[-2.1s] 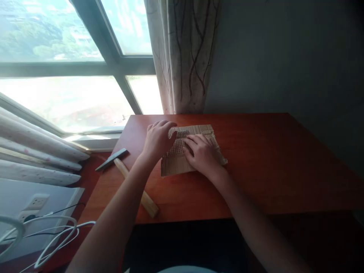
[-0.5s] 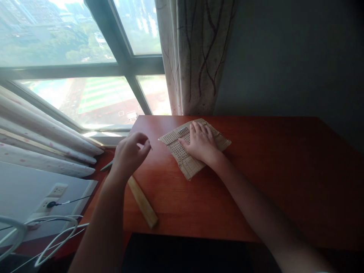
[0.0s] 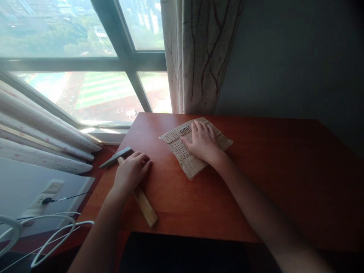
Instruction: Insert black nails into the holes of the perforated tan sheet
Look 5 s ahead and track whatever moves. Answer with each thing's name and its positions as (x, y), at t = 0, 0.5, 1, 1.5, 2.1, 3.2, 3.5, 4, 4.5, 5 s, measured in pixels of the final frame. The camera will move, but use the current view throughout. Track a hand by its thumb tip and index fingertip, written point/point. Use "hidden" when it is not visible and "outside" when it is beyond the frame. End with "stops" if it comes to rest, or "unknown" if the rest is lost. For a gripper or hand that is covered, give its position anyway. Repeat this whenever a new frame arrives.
black nail: (181, 130) (181, 130) (181, 130) (179, 119) (149, 161) (150, 162) (150, 162) (150, 162) (150, 162) hidden
black nail: hidden hidden hidden (184, 129) (184, 129) (184, 129) (184, 129) (184, 114) (150, 151) (149, 159)
left hand: (151, 161)/(149, 163) (152, 161)/(150, 160) (174, 135)/(175, 130) (174, 116)/(174, 117) (149, 157)/(148, 158) (154, 144)/(154, 143) (179, 132)/(179, 130) (178, 110)/(178, 112) (151, 152)/(149, 151) (151, 152)/(149, 153)

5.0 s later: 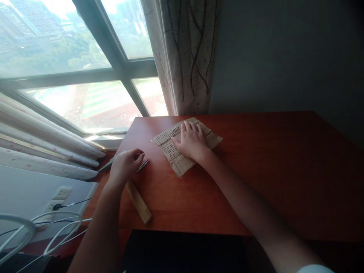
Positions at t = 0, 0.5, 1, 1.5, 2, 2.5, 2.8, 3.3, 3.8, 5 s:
black nail: (173, 130) (173, 130) (171, 125) (157, 145) (144, 162) hidden hidden hidden hidden hidden
black nail: hidden hidden hidden (174, 130) (174, 130) (174, 130) (174, 130) (149, 123) (140, 161) hidden
left hand: (144, 155)/(144, 156) (165, 133)/(165, 132) (167, 121)/(168, 122) unknown

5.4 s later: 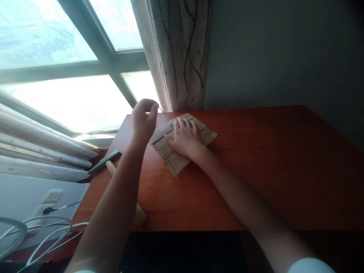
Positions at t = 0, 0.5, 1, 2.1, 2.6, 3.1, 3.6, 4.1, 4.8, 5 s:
black nail: (161, 110) (135, 151) (135, 162) hidden hidden hidden hidden hidden hidden hidden
black nail: (171, 126) (171, 126) (171, 126) (154, 106) (136, 160) (135, 165) hidden hidden hidden hidden
black nail: (172, 125) (172, 125) (172, 125) (172, 125) (172, 125) (172, 125) (173, 124) (140, 124) (134, 160) (134, 160)
left hand: (159, 109)/(160, 111) (135, 152)/(133, 150) (133, 156)/(133, 154) (148, 104)/(148, 105) (136, 161)/(136, 160) (144, 138)/(144, 135) (172, 123)/(171, 125) (141, 128)/(139, 126) (133, 158)/(131, 156) (133, 158)/(131, 156)

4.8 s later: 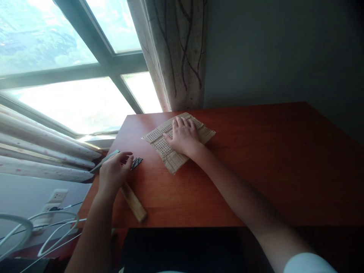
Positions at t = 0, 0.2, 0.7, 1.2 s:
black nail: (134, 159) (134, 159) (140, 164) (162, 161)
left hand: (133, 157)/(131, 155) (133, 158)/(131, 155) (136, 157)/(136, 155) (157, 164)/(161, 162)

